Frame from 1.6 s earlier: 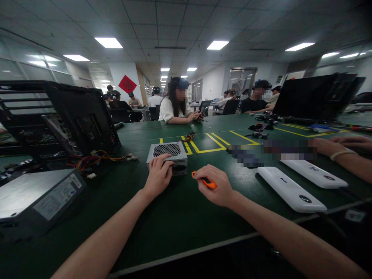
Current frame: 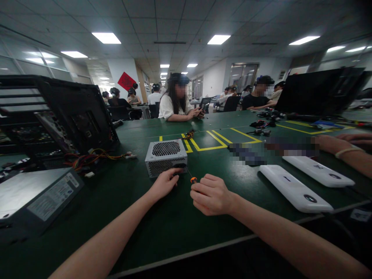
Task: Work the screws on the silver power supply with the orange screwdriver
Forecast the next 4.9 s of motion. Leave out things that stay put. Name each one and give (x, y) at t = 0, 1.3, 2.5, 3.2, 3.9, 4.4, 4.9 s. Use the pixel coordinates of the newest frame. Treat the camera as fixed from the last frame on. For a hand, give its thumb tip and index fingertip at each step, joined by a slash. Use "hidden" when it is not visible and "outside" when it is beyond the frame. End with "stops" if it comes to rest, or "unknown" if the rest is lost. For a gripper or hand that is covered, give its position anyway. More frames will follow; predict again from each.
left hand: (179, 176)/(183, 170) (179, 175)/(183, 167) (176, 168)/(181, 161) (180, 167)/(182, 162) stops
right hand: (193, 196)/(194, 197) (193, 201)/(190, 191) (198, 194)/(192, 185) (198, 197)/(195, 188) (195, 196)/(194, 191) (196, 194)/(194, 189) (198, 195)/(194, 192)

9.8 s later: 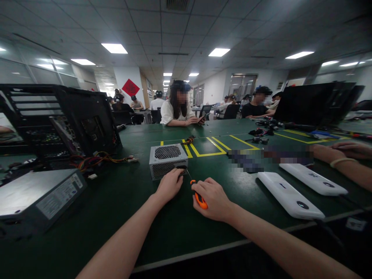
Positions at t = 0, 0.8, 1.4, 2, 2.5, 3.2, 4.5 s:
left hand: (181, 177)/(186, 171) (178, 174)/(182, 172) (178, 175)/(183, 172) (179, 173)/(183, 170) (179, 173)/(183, 170) (181, 169)/(184, 158) (180, 169)/(182, 159)

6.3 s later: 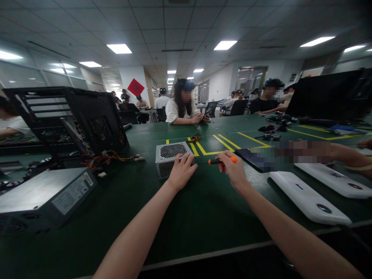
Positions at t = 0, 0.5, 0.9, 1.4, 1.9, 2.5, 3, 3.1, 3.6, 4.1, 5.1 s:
orange and black screwdriver: (219, 161) (219, 161) (217, 166) (208, 179) (205, 183) (206, 189) (205, 186) (203, 190) stops
left hand: (193, 168)/(195, 167) (192, 167)/(194, 165) (188, 169)/(190, 161) (189, 168)/(190, 161) (190, 168)/(190, 161) (188, 169)/(190, 164) (188, 169)/(189, 165) (189, 169)/(190, 165) (189, 168)/(191, 155) stops
right hand: (219, 154)/(218, 161) (220, 155)/(220, 162) (217, 160)/(218, 167) (205, 182)/(204, 183) (203, 186)/(204, 188) (207, 197)/(204, 195) (203, 197)/(198, 184) (203, 199)/(199, 190) (202, 197)/(199, 190) (202, 197)/(199, 191) (204, 195)/(201, 193)

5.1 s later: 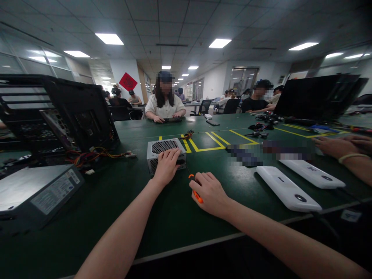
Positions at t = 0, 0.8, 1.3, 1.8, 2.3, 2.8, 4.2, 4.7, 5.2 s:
right hand: (195, 190)/(191, 187) (190, 192)/(188, 182) (192, 190)/(190, 184) (193, 188)/(191, 183) (193, 187)/(191, 180) (193, 189)/(190, 183) (192, 190)/(190, 187) stops

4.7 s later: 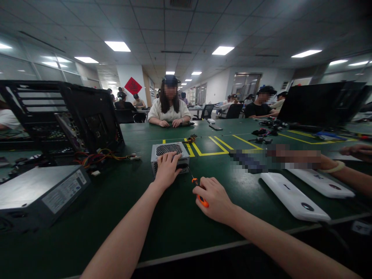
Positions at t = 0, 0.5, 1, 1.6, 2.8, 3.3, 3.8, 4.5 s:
right hand: (198, 195)/(195, 194) (197, 195)/(195, 194) (197, 196)/(194, 193) (197, 195)/(194, 194) (189, 203)/(190, 190) (191, 201)/(189, 188) (199, 185)/(199, 186) (192, 192)/(192, 184)

